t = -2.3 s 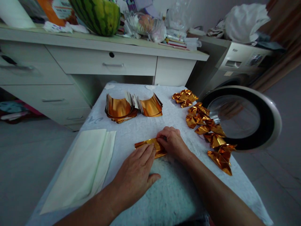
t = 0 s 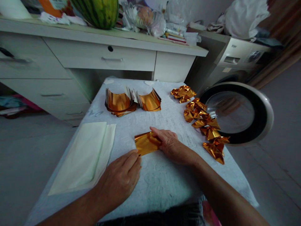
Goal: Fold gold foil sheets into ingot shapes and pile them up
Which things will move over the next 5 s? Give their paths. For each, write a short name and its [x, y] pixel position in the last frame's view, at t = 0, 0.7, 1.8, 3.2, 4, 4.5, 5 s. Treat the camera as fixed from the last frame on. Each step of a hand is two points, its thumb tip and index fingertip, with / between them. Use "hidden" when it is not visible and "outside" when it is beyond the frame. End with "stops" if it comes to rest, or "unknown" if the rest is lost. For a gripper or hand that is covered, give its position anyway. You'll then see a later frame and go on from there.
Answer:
left hand: [138, 166]/[142, 160] [146, 159]/[148, 150] [146, 146]/[147, 151] [143, 144]/[143, 149] [142, 143]/[143, 148] stops
right hand: [160, 145]/[149, 129] [162, 151]/[155, 137] [158, 144]/[157, 145] [159, 139]/[158, 141] stops

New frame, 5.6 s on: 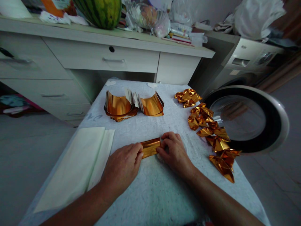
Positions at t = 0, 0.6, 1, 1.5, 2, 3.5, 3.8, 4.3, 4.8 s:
left hand: [140, 153]/[141, 156] [144, 158]/[149, 157] [143, 159]/[149, 159] [139, 154]/[140, 156] [137, 154]/[138, 151] [143, 155]/[140, 156] [138, 156]/[140, 154] [133, 157]/[139, 155] [133, 156]/[139, 141]
right hand: [159, 148]/[162, 151] [162, 148]/[163, 144] [160, 151]/[154, 151] [155, 152]/[150, 153] [145, 153]/[147, 147] [151, 152]/[149, 154] [153, 152]/[149, 150] [162, 150]/[157, 138] [161, 149]/[160, 143]

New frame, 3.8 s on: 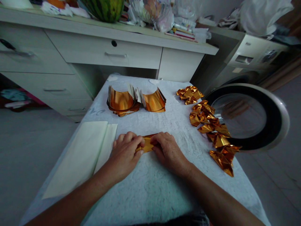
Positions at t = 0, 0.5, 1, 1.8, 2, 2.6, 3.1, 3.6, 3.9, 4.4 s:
gold foil sheet with white backing: [148, 143] [149, 143] [149, 144] [151, 140] [151, 139] [150, 146] [149, 144] [150, 137] [150, 142] [140, 139]
left hand: [140, 150]/[142, 148] [136, 151]/[141, 149] [135, 150]/[141, 135] [141, 142]/[141, 134] [141, 140]/[139, 131] [140, 137]/[139, 129] [139, 134]/[137, 129] [149, 149]/[155, 140] [150, 148]/[154, 138] [148, 141]/[142, 143]
right hand: [155, 146]/[151, 145] [164, 145]/[158, 133] [163, 144]/[162, 138] [165, 138]/[165, 139] [164, 139]/[164, 137] [162, 138]/[165, 139] [163, 137]/[165, 140] [162, 134]/[162, 136] [158, 140]/[155, 138] [153, 155]/[144, 139]

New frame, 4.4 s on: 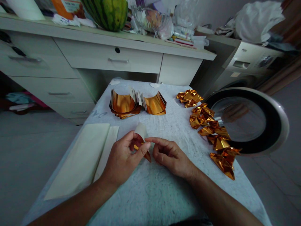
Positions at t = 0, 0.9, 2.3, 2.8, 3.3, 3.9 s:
gold foil sheet with white backing: [141, 141] [155, 142] [154, 147] [155, 147] [153, 145] [152, 143]
left hand: [149, 143]/[143, 145] [144, 139]/[139, 131] [144, 149]/[153, 148] [143, 150]/[155, 147] [144, 149]/[153, 145] [146, 148]/[148, 139]
right hand: [154, 156]/[145, 140] [166, 132]/[167, 137] [172, 149]/[164, 143] [172, 156]/[160, 148] [161, 150]/[162, 157] [161, 144]/[161, 144]

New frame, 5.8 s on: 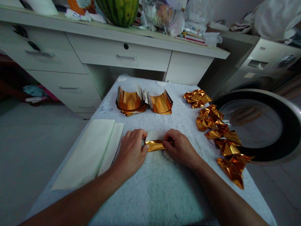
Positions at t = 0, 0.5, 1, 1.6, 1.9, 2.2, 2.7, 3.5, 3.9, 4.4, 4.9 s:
left hand: [145, 144]/[147, 140] [145, 144]/[147, 140] [145, 143]/[147, 140] [145, 143]/[146, 139] [145, 143]/[146, 139] [145, 143]/[146, 138] [146, 143]/[149, 142] [153, 157]/[158, 146] [155, 162]/[158, 146] [154, 163]/[155, 149] [144, 167]/[148, 153]
right hand: [165, 142]/[166, 144] [165, 142]/[166, 144] [165, 141]/[165, 143] [165, 141]/[165, 143] [165, 141]/[165, 143] [165, 141]/[165, 143] [165, 141]/[165, 143] [169, 140]/[169, 137] [173, 140]/[170, 136] [166, 148]/[156, 150] [164, 147]/[156, 149]

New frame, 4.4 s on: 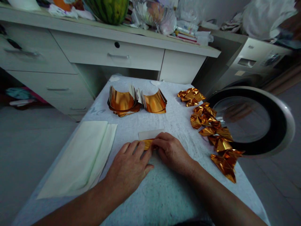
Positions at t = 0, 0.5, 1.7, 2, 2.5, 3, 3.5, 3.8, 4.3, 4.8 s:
left hand: [150, 163]/[150, 149] [139, 168]/[143, 153] [144, 166]/[145, 151] [144, 166]/[145, 152] [143, 165]/[145, 152] [143, 165]/[145, 151] [143, 164]/[145, 152] [143, 163]/[144, 153] [150, 151]/[151, 148] [144, 146]/[150, 144]
right hand: [161, 147]/[151, 149] [159, 146]/[151, 149] [154, 168]/[151, 152] [163, 165]/[159, 151] [174, 161]/[170, 149] [155, 150]/[152, 150] [152, 161]/[146, 150] [158, 156]/[155, 155] [161, 148]/[156, 147] [163, 145]/[158, 143]

